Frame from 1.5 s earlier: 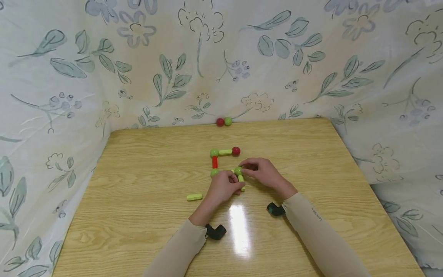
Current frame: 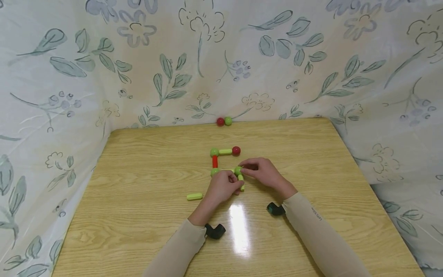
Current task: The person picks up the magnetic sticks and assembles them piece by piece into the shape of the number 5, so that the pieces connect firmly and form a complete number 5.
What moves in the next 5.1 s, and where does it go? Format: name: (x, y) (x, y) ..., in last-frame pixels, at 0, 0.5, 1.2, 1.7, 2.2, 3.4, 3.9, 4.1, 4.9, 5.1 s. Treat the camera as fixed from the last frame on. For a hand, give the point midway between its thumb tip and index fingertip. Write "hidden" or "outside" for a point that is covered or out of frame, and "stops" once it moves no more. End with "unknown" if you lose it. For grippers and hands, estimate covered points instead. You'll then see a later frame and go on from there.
left hand: (242, 184) (241, 183) (216, 151) (211, 134) (217, 122) (223, 121) (222, 124) (221, 125) stops

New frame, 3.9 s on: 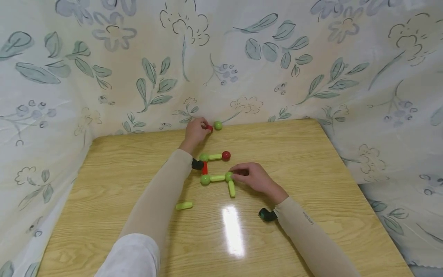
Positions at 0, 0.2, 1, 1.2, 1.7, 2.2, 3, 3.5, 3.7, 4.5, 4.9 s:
red magnetic ball: (209, 129) (208, 129) (208, 132) (207, 133) (208, 136) (207, 140) (212, 160) (212, 175) (213, 180) (221, 194) (225, 200)
left hand: (210, 128) (210, 129) (210, 131) (209, 132) (209, 136) (209, 141) (214, 161) (213, 176) (215, 181) (224, 197) (227, 203)

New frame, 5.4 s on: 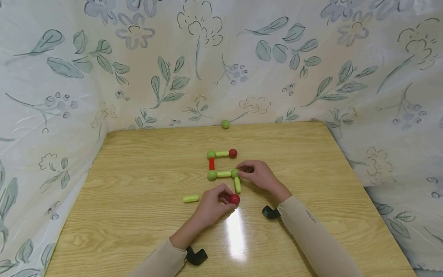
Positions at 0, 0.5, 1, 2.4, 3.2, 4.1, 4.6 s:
left hand: (236, 202) (239, 202) (239, 201) (217, 175) (217, 174) (196, 182) (196, 195)
right hand: (238, 172) (238, 172) (238, 171) (237, 172) (237, 171) (245, 181) (244, 194)

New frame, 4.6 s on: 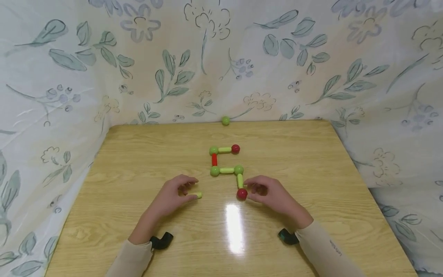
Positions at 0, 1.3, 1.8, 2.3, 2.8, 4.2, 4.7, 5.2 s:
light green magnetic stick: (195, 195) (199, 196) (204, 197) (211, 195) (217, 193) (230, 194) stops
left hand: (199, 191) (200, 198) (207, 199) (213, 196) (220, 195) (231, 196) (230, 195) (223, 177)

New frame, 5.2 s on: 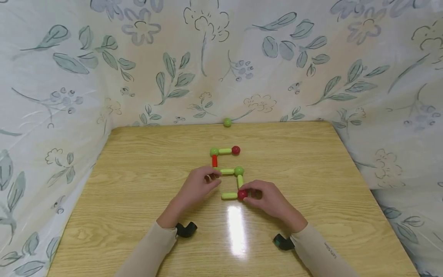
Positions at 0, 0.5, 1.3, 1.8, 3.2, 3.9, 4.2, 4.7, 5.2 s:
green magnetic ball: (227, 122) (227, 122) (227, 122) (227, 122) (228, 121) (227, 122) (222, 122) (219, 125) (216, 129)
left hand: (223, 179) (216, 144) (220, 125) (221, 120) (229, 122) (228, 123) (225, 123) (221, 125) (218, 129)

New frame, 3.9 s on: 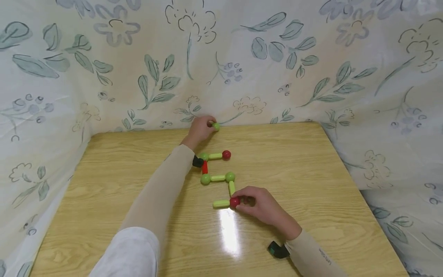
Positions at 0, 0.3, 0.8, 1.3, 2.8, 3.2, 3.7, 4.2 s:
green magnetic ball: (216, 126) (211, 127) (208, 130) (205, 134) (194, 162) (193, 172) (195, 181) (198, 192)
left hand: (218, 126) (214, 126) (210, 129) (207, 133) (195, 162) (195, 173) (197, 181) (201, 192)

